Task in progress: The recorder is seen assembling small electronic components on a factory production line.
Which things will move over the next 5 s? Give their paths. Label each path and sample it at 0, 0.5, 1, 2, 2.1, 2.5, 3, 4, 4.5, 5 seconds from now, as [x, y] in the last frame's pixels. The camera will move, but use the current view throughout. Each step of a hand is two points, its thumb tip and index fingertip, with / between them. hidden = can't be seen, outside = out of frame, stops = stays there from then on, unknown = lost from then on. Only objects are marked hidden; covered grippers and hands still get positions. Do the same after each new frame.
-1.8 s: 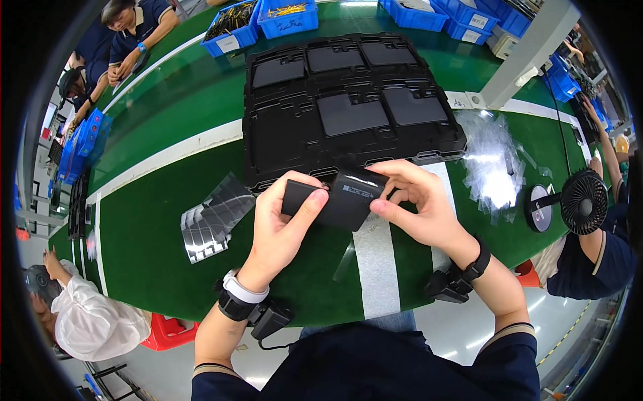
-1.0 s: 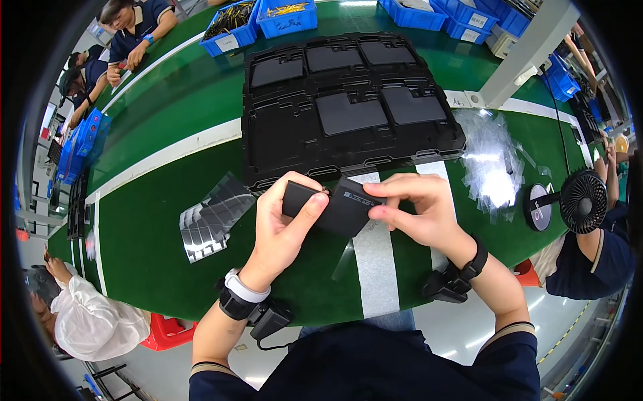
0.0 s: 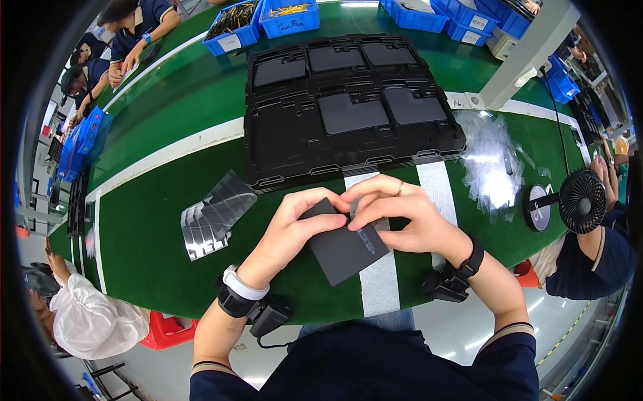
black notched plastic panel: [342, 244] [350, 202] [339, 180] [286, 125] stops
clear film sheet with black tape strips: [228, 198] [228, 198] [228, 198] [228, 198] [228, 198] [228, 198] [228, 198] [235, 188] [358, 213] [356, 213]
left hand: [341, 211]/[348, 207] [340, 199]/[341, 200] [324, 184]/[329, 183] [357, 204]/[356, 204] [352, 202]/[350, 205] [348, 198]/[348, 203] [352, 201]/[347, 206] [243, 177]/[226, 167] [366, 207]/[358, 198] [361, 206]/[356, 197]
right hand: [371, 227]/[350, 213] [373, 193]/[368, 197] [369, 207]/[359, 184] [325, 150]/[330, 135] [335, 179]/[347, 165] [386, 227]/[396, 223] [398, 158]/[411, 160] [390, 168]/[398, 168] [380, 191]/[378, 179] [380, 198]/[372, 193]

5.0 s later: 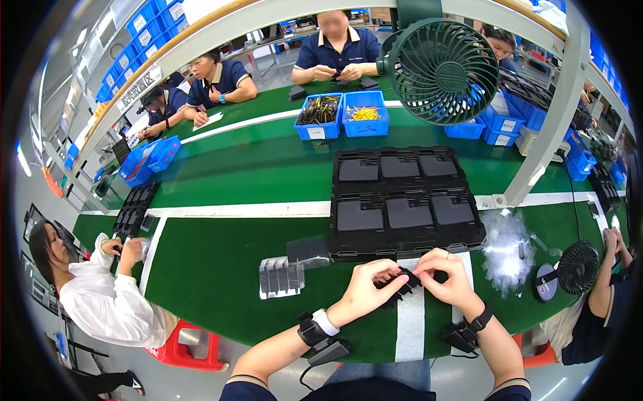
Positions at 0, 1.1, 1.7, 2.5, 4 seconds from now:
black notched plastic panel: [437, 165] [437, 165] [433, 163] [400, 271] [421, 292]
clear film sheet with black tape strips: [400, 285] [396, 308] stops
left hand: [404, 280]/[401, 274] [401, 296]/[400, 278] [396, 303]/[398, 291] [389, 268]/[387, 257] [401, 287]/[403, 293]
right hand: [419, 275]/[414, 271] [496, 232]/[500, 223] [438, 172]/[444, 158] [407, 275]/[409, 262] [433, 283]/[422, 269]

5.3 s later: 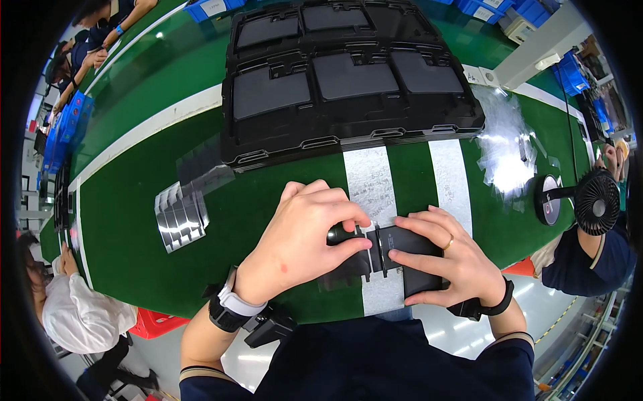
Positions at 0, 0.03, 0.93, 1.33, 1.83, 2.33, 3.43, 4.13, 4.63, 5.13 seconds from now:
black notched plastic panel: [412, 259] [412, 259] [417, 253] [366, 174] [342, 175] [354, 199] [350, 185] [345, 206] [347, 185] [338, 186]
clear film sheet with black tape strips: [352, 257] [352, 257] [360, 244] [284, 123] [336, 111] [350, 107] [360, 125] [352, 151] [378, 120] [391, 110]
left hand: [361, 246]/[361, 228] [361, 246]/[362, 228] [365, 239]/[362, 227] [348, 189]/[344, 186] [331, 173]/[322, 153] [342, 192]/[332, 164] [339, 185]/[333, 176] [338, 199]/[332, 196] [339, 181]/[339, 174] [325, 172]/[324, 174]
right hand: [410, 302]/[394, 262] [411, 302]/[395, 261] [411, 291]/[401, 238] [350, 230]/[369, 123] [377, 167]/[368, 141] [396, 158]/[387, 158] [361, 194]/[358, 175] [361, 215]/[356, 199] [376, 180]/[369, 161] [396, 150]/[381, 165]

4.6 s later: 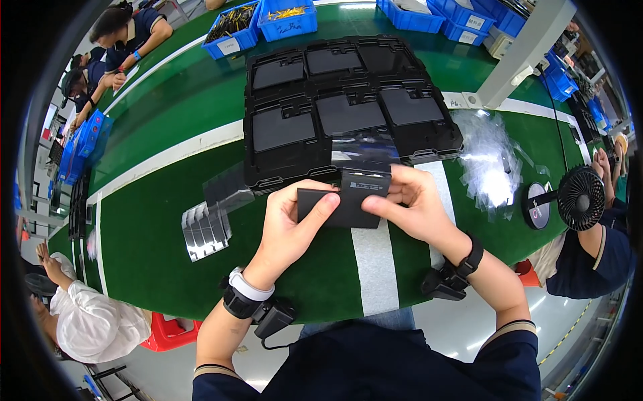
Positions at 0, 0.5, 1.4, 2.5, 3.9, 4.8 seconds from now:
black notched plastic panel: [345, 204] [338, 205] [335, 217] [342, 235] [340, 172] [380, 59]
clear film sheet with black tape strips: [362, 150] [372, 142] stops
left hand: [337, 200]/[338, 195] [326, 193]/[326, 195] [332, 203]/[330, 206] [336, 212]/[335, 219] [317, 181]/[324, 181] [355, 214]/[358, 213]
right hand: [368, 198]/[362, 184] [383, 173]/[372, 186] [368, 213]/[350, 187] [371, 240]/[354, 220] [371, 196]/[369, 165] [391, 74]/[393, 63]

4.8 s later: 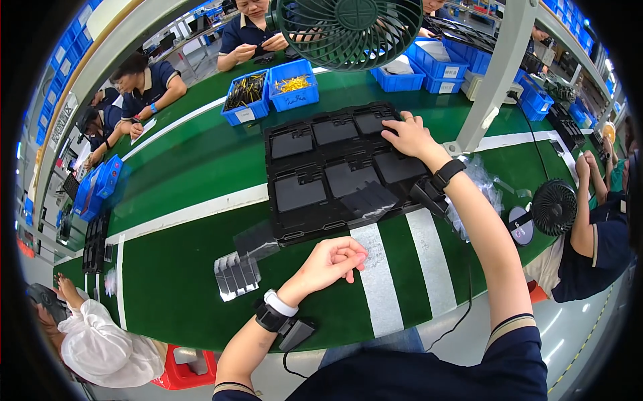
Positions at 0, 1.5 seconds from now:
clear film sheet with black tape strips: [368, 204] [366, 275]
left hand: [362, 257]/[365, 257] [367, 284]/[357, 275]
right hand: [384, 136]/[385, 124] [431, 164]/[433, 153]

